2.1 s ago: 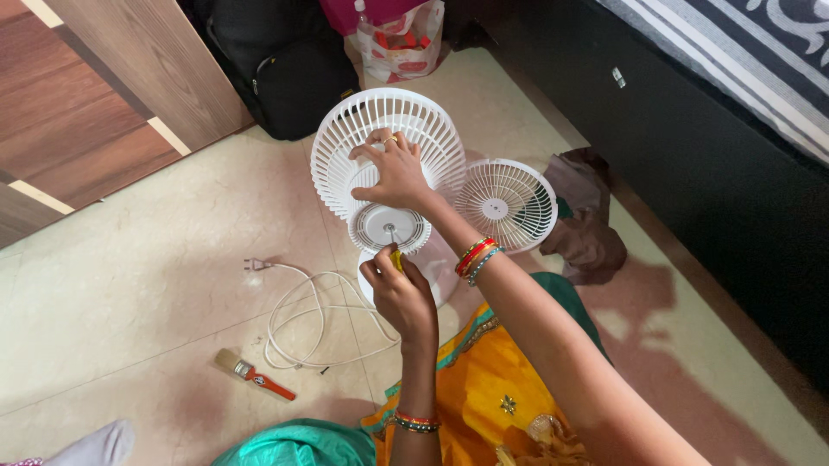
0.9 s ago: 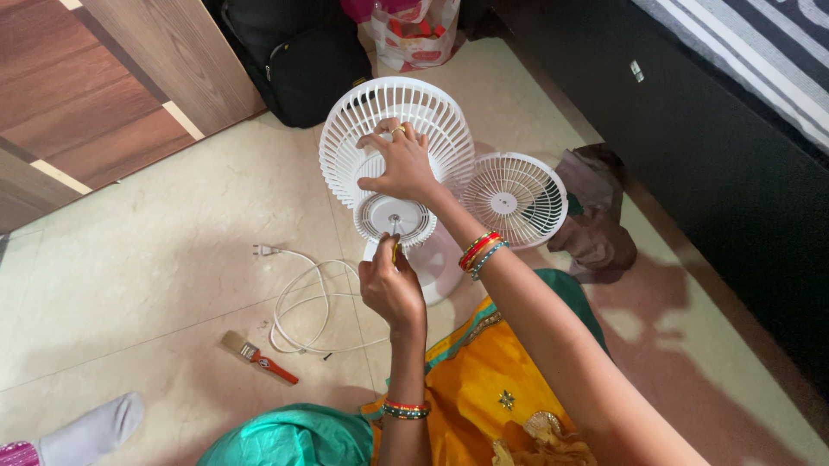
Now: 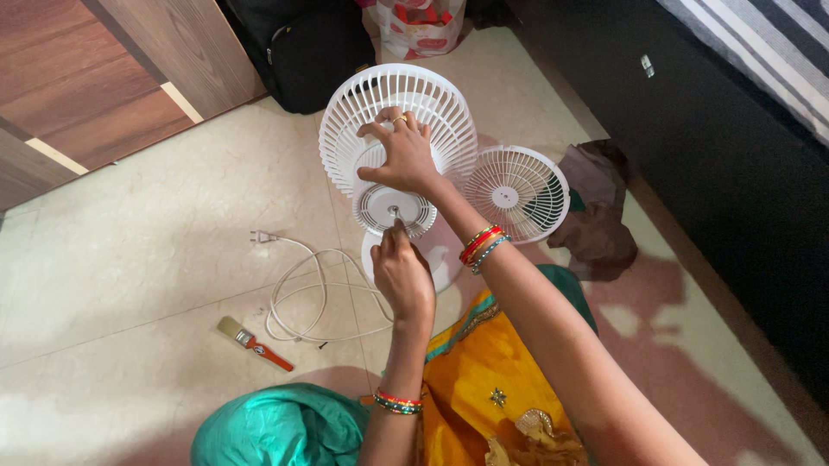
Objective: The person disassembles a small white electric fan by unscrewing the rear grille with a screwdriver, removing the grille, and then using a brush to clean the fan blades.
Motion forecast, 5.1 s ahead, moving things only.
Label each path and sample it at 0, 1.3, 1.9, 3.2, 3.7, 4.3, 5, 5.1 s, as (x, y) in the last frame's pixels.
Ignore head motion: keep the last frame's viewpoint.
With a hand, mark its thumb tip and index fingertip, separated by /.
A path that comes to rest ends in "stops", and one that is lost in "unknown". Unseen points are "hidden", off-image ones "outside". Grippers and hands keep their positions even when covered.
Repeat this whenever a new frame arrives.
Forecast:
yellow-handled screwdriver: (396, 228) (392, 237) (390, 230) (382, 238) (383, 233) (368, 285) (427, 252) (426, 252)
left hand: (404, 245)/(395, 220) (390, 235)/(392, 234) (391, 232)/(384, 225) (389, 238)/(379, 228) (382, 244)/(388, 231) (361, 271)/(375, 256) (439, 218)/(344, 184) (432, 219)/(346, 181)
right hand: (366, 178)/(362, 137) (364, 174)/(360, 138) (363, 169)/(359, 135) (368, 196)/(359, 127) (367, 198)/(358, 130) (370, 130)/(364, 118) (371, 137)/(363, 117) (369, 141)/(365, 119)

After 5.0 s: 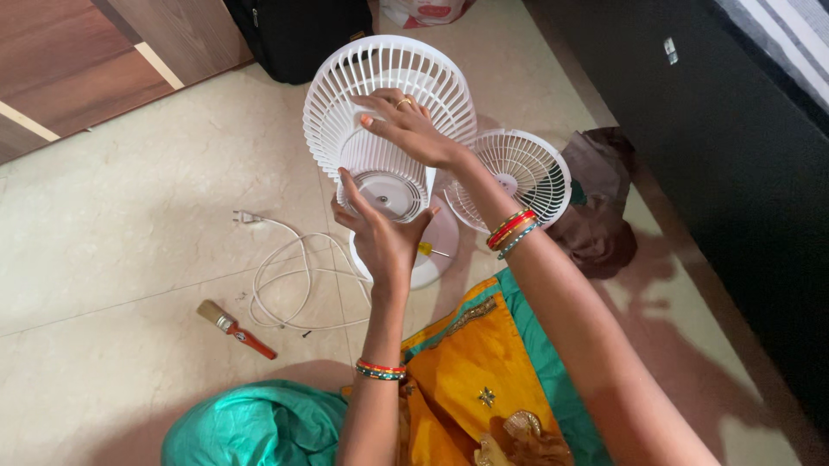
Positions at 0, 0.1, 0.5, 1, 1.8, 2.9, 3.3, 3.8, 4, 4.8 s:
yellow-handled screwdriver: (426, 249) (426, 249) (424, 245) (424, 245) (294, 299) (345, 230) (357, 245) (363, 240) (365, 241) (377, 237)
small white electric fan: (387, 158) (387, 157) (385, 158) (385, 158) (383, 161) (372, 165) stops
left hand: (440, 212)/(336, 172) (432, 213)/(338, 169) (427, 208)/(335, 174) (434, 203)/(335, 176) (270, 274)/(288, 266) (319, 255)/(340, 234) (356, 257)/(354, 241) (367, 255)/(351, 236) (370, 254)/(355, 235) (381, 245)/(367, 223)
right hand: (366, 119)/(358, 96) (364, 124)/(359, 98) (379, 99)/(365, 95) (384, 95)/(366, 85) (388, 183)/(365, 102) (385, 190)/(360, 109) (388, 193)/(361, 109) (389, 194)/(363, 108) (388, 195)/(362, 108) (368, 190)/(355, 112)

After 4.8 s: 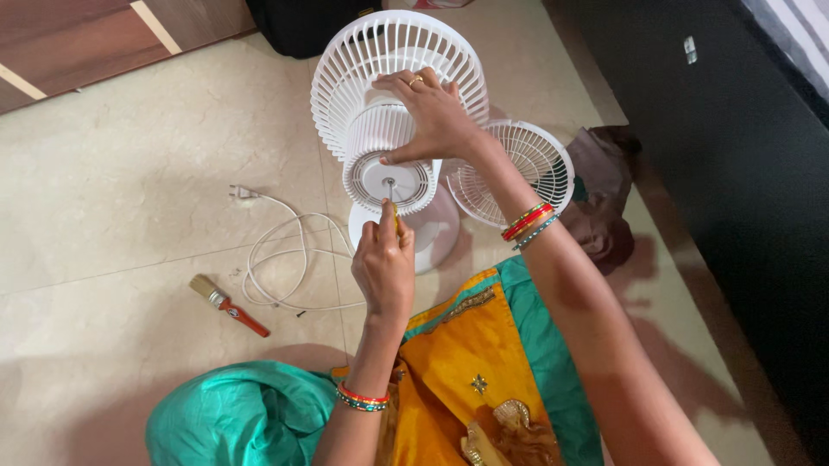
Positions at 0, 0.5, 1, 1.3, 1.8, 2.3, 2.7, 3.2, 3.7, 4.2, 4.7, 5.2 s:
yellow-handled screwdriver: (395, 215) (403, 212) (393, 218) (390, 222) (383, 219) (384, 215) (382, 222) (385, 223) (394, 215) (392, 219) (380, 230) (394, 209)
left hand: (398, 223)/(386, 200) (415, 214)/(390, 195) (407, 234)/(402, 209) (399, 216)/(393, 211) (393, 209)/(384, 208) (388, 221)/(382, 205) (391, 220)/(383, 207) (389, 213)/(394, 210) (400, 211)/(391, 207) (400, 216)/(389, 201) (389, 220)/(387, 214) (402, 224)/(389, 201)

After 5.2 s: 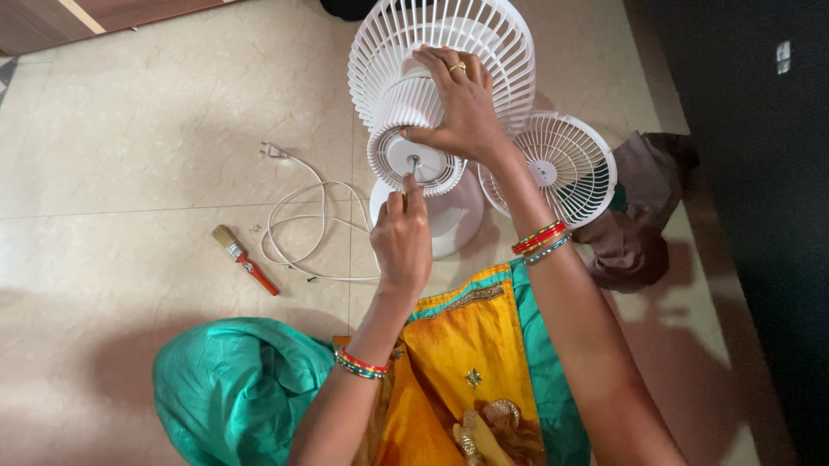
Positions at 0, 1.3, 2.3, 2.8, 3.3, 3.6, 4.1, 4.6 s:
yellow-handled screwdriver: (412, 184) (403, 191) (338, 178) (352, 158) (346, 151) (341, 164) (399, 149) (399, 151)
small white electric fan: (427, 119) (426, 122) (413, 123) (410, 120) (414, 111) (417, 107) (419, 104) (418, 100)
left hand: (418, 201)/(408, 174) (408, 195)/(403, 191) (357, 178)/(342, 160) (364, 157)/(352, 150) (359, 144)/(347, 137) (368, 153)/(357, 163) (450, 158)/(390, 137) (451, 151)/(391, 134)
right hand: (406, 138)/(422, 53) (407, 137)/(421, 52) (455, 148)/(471, 108) (444, 128)/(454, 75) (450, 113)/(459, 73) (477, 65)/(464, 42) (449, 65)/(431, 52) (451, 61)/(431, 50)

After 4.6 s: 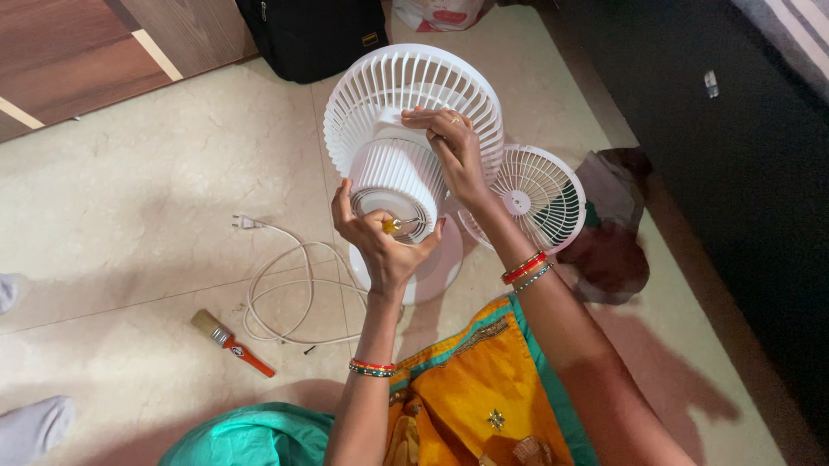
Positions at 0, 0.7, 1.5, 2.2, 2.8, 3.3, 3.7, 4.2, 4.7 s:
yellow-handled screwdriver: (392, 225) (328, 257) (372, 261) (378, 257) (385, 250) (383, 247) (381, 260) stops
left hand: (442, 218)/(383, 212) (378, 239)/(340, 244) (376, 265)/(366, 248) (380, 266)/(370, 245) (385, 275)/(380, 242) (387, 266)/(380, 239) (384, 268)/(387, 265) (379, 256)/(367, 255) (376, 268)/(376, 262)
right hand: (428, 134)/(408, 127) (422, 132)/(413, 127) (360, 177)/(356, 177) stops

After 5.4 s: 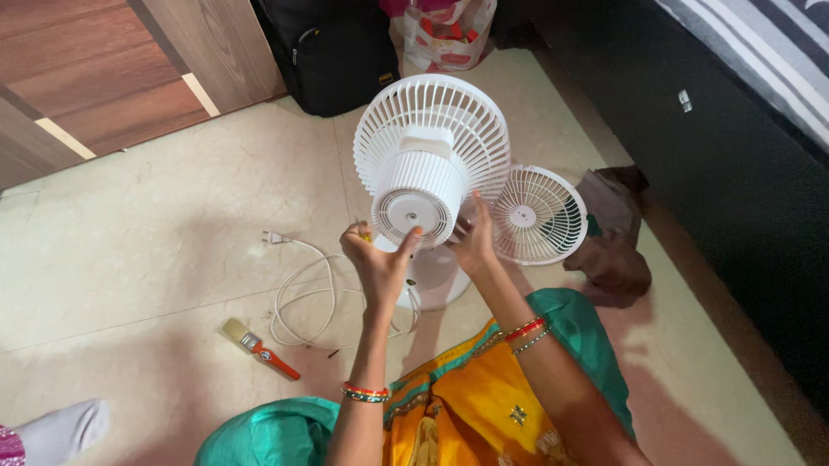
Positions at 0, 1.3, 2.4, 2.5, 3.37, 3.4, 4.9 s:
yellow-handled screwdriver: (365, 236) (353, 302) (396, 250) (397, 248) (411, 232) (413, 232) hidden
left hand: (414, 232)/(365, 229) (365, 307)/(350, 286) (400, 255)/(392, 236) (401, 255)/(393, 236) (412, 250)/(409, 232) (413, 249)/(411, 234) (277, 334)/(276, 331)
right hand: (477, 200)/(468, 205) (398, 253)/(401, 239) (395, 250)/(399, 237) (395, 250)/(399, 236) (398, 250)/(399, 235) (398, 251)/(398, 237) (394, 267)/(391, 254)

